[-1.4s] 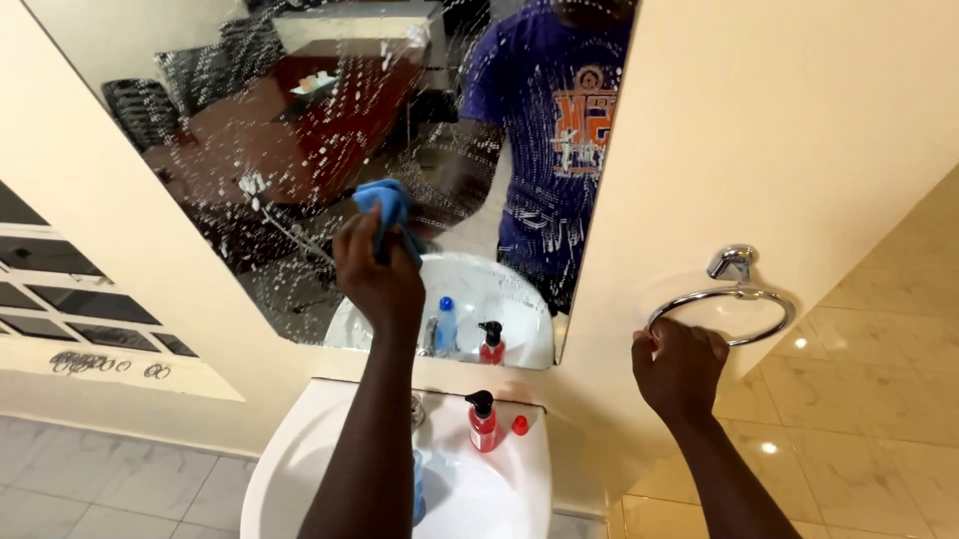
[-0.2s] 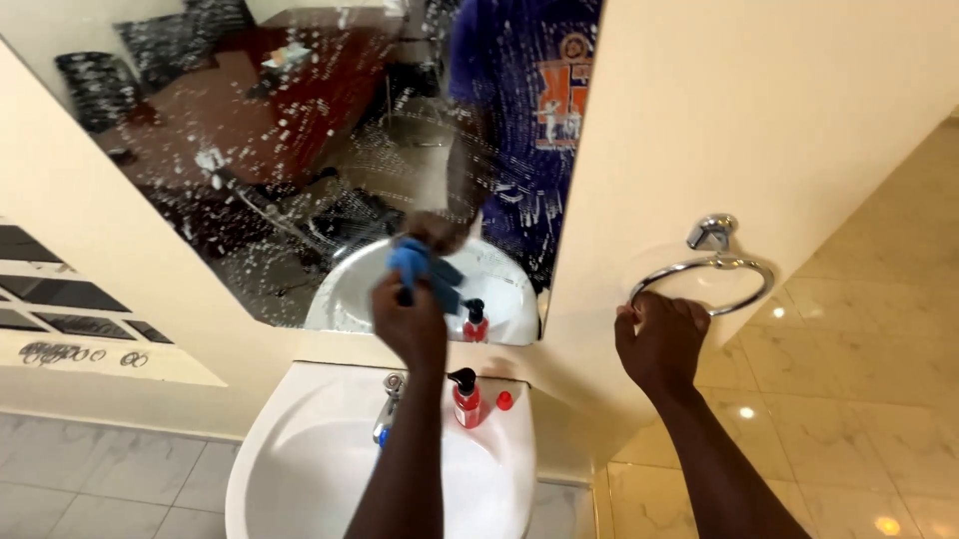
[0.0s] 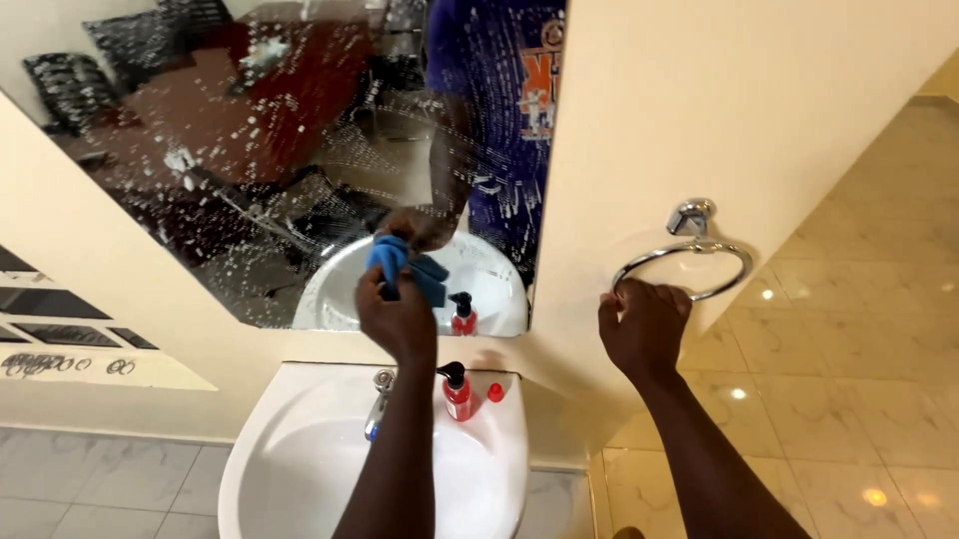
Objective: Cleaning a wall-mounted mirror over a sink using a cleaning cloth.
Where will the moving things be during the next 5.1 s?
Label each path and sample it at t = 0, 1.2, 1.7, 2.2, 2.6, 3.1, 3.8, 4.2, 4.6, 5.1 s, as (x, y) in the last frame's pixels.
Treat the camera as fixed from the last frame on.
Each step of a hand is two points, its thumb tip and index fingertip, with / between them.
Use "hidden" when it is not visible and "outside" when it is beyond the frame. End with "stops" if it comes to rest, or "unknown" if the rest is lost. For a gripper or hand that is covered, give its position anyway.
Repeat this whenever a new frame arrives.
blue cleaning cloth: (402, 269) (528, 292) (528, 321) (526, 331) (522, 334) (506, 327) (382, 288) (455, 298) (496, 309) (541, 332)
left hand: (403, 272)/(386, 267) (522, 308)/(521, 294) (526, 325)/(521, 314) (506, 323)/(508, 329) (498, 324)/(497, 323) (479, 326)/(479, 314) (374, 283)/(369, 286) (463, 307)/(453, 305) (502, 315)/(488, 310) (541, 347)/(536, 334)
right hand: (608, 298)/(617, 302) (606, 300)/(616, 301) (608, 301)/(618, 301) (609, 300)/(617, 302) (608, 299)/(617, 300) (608, 301)/(618, 300) (611, 301)/(620, 304) (611, 301)/(625, 293) (629, 318)/(634, 311) (661, 339)/(665, 330)

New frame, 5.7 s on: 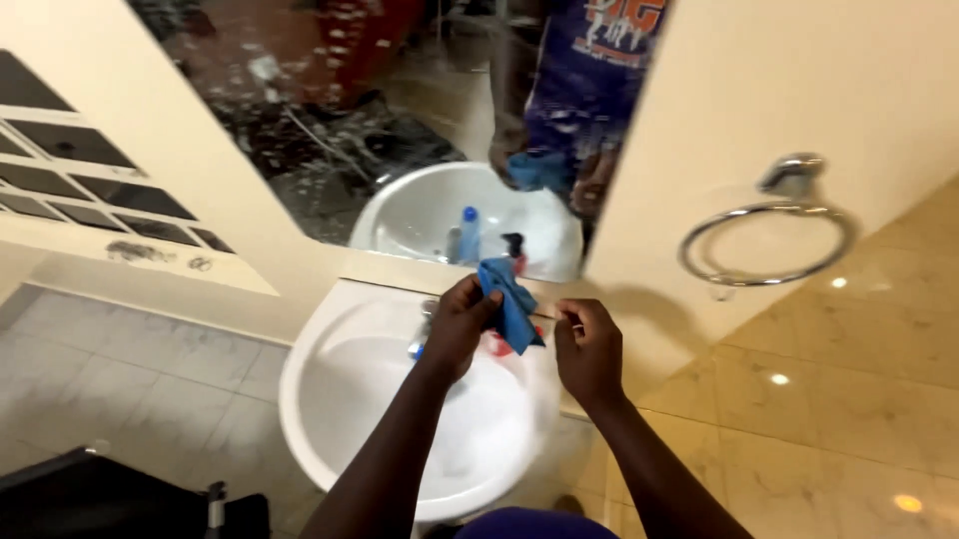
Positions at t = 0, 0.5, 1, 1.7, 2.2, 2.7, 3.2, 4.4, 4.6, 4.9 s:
blue cleaning cloth: (509, 304) (386, 317) (387, 350) (404, 329) (473, 234) (456, 207) (433, 181) (472, 190) (445, 188) (449, 190)
left hand: (497, 293)/(505, 286) (362, 311)/(376, 297) (376, 322)/(392, 319) (395, 325)/(401, 318) (327, 246)/(313, 208) (294, 189)/(228, 119) (293, 183)/(229, 117) (285, 183)/(230, 125) (283, 180)/(231, 126) (278, 176)/(232, 125)
right hand: (562, 319)/(560, 313) (403, 322)/(398, 314) (401, 348)/(395, 327) (419, 322)/(421, 310) (461, 236)/(476, 238) (458, 218)/(465, 216) (434, 184)/(440, 189) (471, 190)/(482, 196) (443, 188)/(454, 191) (448, 189)/(458, 193)

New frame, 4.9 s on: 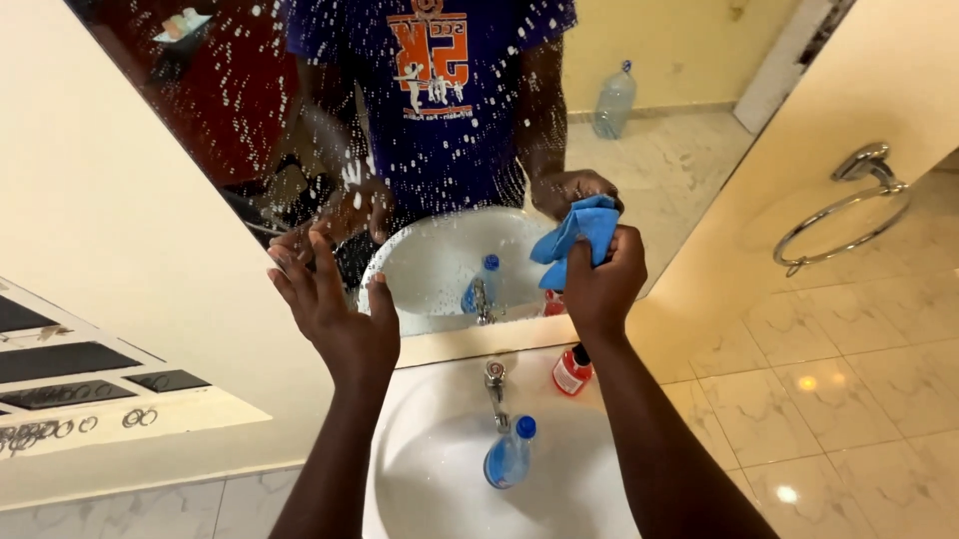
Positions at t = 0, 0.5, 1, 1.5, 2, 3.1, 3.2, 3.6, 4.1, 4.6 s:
blue cleaning cloth: (584, 238) (575, 227) (578, 221) (578, 229) (577, 231) (575, 218) (564, 216) (554, 217) (517, 235) (467, 239)
left hand: (377, 277)/(315, 232) (376, 280)/(314, 234) (376, 285)/(310, 236) (378, 288)/(315, 237) (377, 286)/(316, 235) (365, 279)/(316, 238) (369, 279)/(319, 240) (362, 279)/(316, 240) (348, 285)/(284, 238) (326, 291)/(267, 240)
right hand: (582, 237)/(597, 238) (573, 227)/(588, 232) (583, 231)/(601, 218) (582, 234)/(590, 233) (579, 233)/(589, 231) (580, 220)/(595, 220) (567, 224)/(587, 211) (557, 222)/(575, 212) (523, 240)/(542, 232) (472, 243)/(487, 242)

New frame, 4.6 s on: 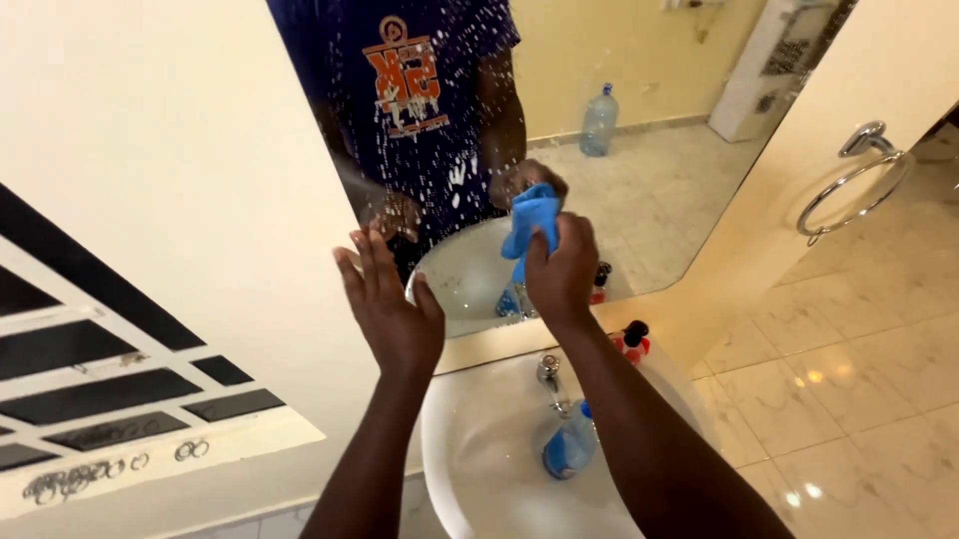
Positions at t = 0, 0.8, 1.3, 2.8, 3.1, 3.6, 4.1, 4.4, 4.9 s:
blue cleaning cloth: (533, 226) (531, 241) (717, 201) (695, 228) (652, 232) (616, 190) (562, 180) (500, 206) (461, 230)
left hand: (417, 278)/(372, 234) (475, 286)/(419, 234) (476, 294)/(422, 238) (472, 307)/(415, 251) (467, 315)/(413, 256) (411, 290)/(360, 239) (372, 287)/(318, 229) (404, 296)/(368, 238) (413, 314)/(375, 246)
right hand: (538, 228)/(551, 227) (544, 249)/(553, 238) (714, 203)/(726, 202) (697, 228)/(709, 235) (655, 232)/(665, 237) (619, 187)/(631, 198) (564, 181)/(577, 191) (501, 213)/(521, 217) (463, 239)/(479, 239)

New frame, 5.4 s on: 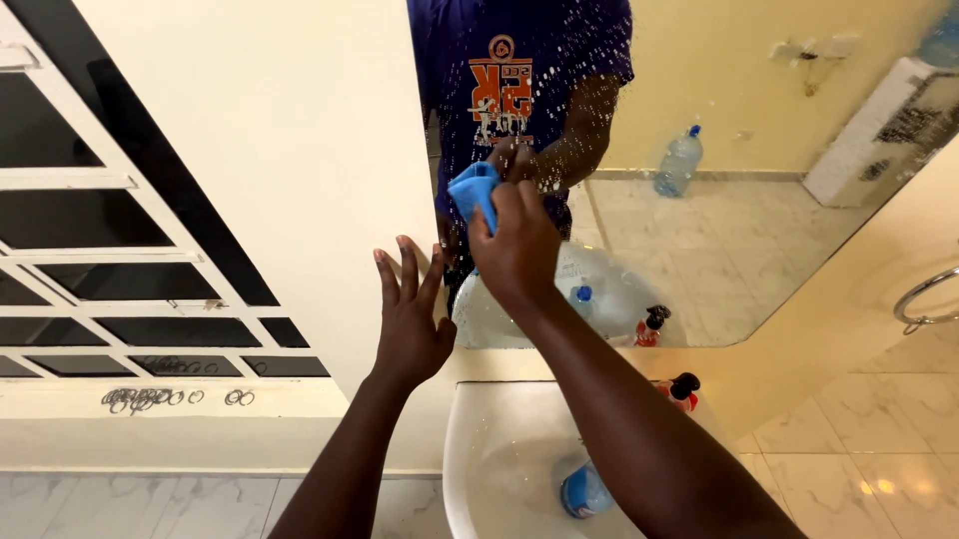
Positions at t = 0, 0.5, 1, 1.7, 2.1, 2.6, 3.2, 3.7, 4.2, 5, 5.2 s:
blue cleaning cloth: (475, 199) (489, 247) (506, 268) (544, 247) (471, 268) (447, 279) (525, 264) (601, 253) (598, 259) (600, 274) (631, 267)
left hand: (442, 323)/(438, 247) (440, 314)/(416, 243) (455, 309)/(429, 243) (457, 308)/(428, 242) (454, 311)/(430, 243) (452, 299)/(425, 250) (460, 313)/(420, 250) (456, 311)/(417, 249) (461, 313)/(424, 250) (441, 263)/(404, 209) (399, 189)/(359, 128)
right hand: (482, 209)/(496, 206) (495, 260)/(503, 252) (515, 278)/(525, 269) (541, 251)/(557, 254) (479, 279)/(491, 270) (454, 291)/(461, 283) (529, 283)/(537, 273) (600, 261)/(618, 251) (599, 268)/(613, 259) (605, 287)/(615, 275) (636, 275)/(652, 265)

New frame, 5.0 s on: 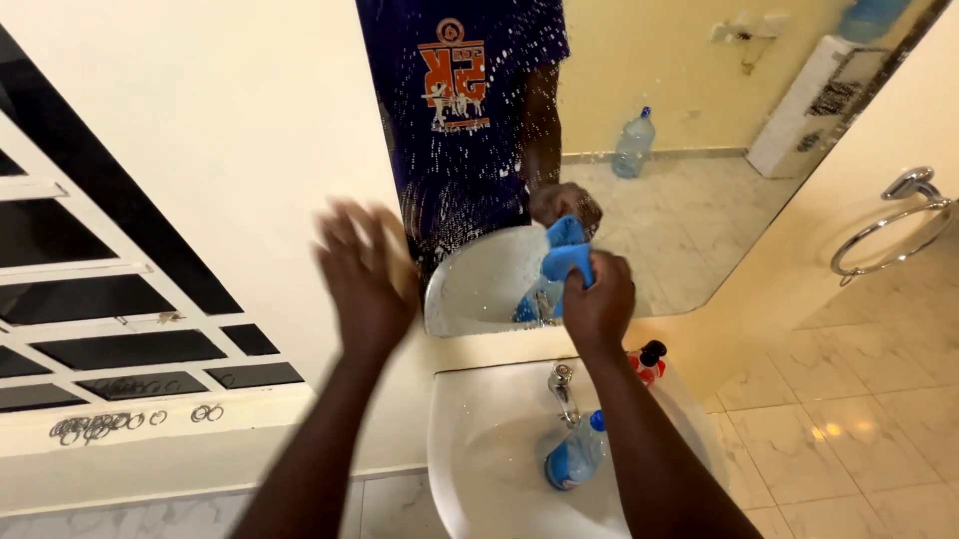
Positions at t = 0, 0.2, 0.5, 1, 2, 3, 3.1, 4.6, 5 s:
blue cleaning cloth: (568, 260) (597, 251) (551, 256) (521, 270) (560, 289) (528, 278) (500, 285) (537, 284) (563, 282)
left hand: (412, 261)/(370, 209) (364, 189)/(317, 129) (364, 192)/(321, 140) (355, 197)/(310, 143) (395, 201)/(354, 138) (392, 203)/(340, 141) (393, 203)/(342, 140) (378, 194)/(330, 133) (381, 189)/(333, 125)
right hand: (574, 273)/(582, 260) (601, 258)/(615, 248) (557, 260)/(571, 247) (525, 278)/(538, 267) (560, 295)/(569, 282) (537, 281)/(545, 276) (500, 288)/(510, 288) (534, 299)/(547, 282) (571, 294)/(581, 275)

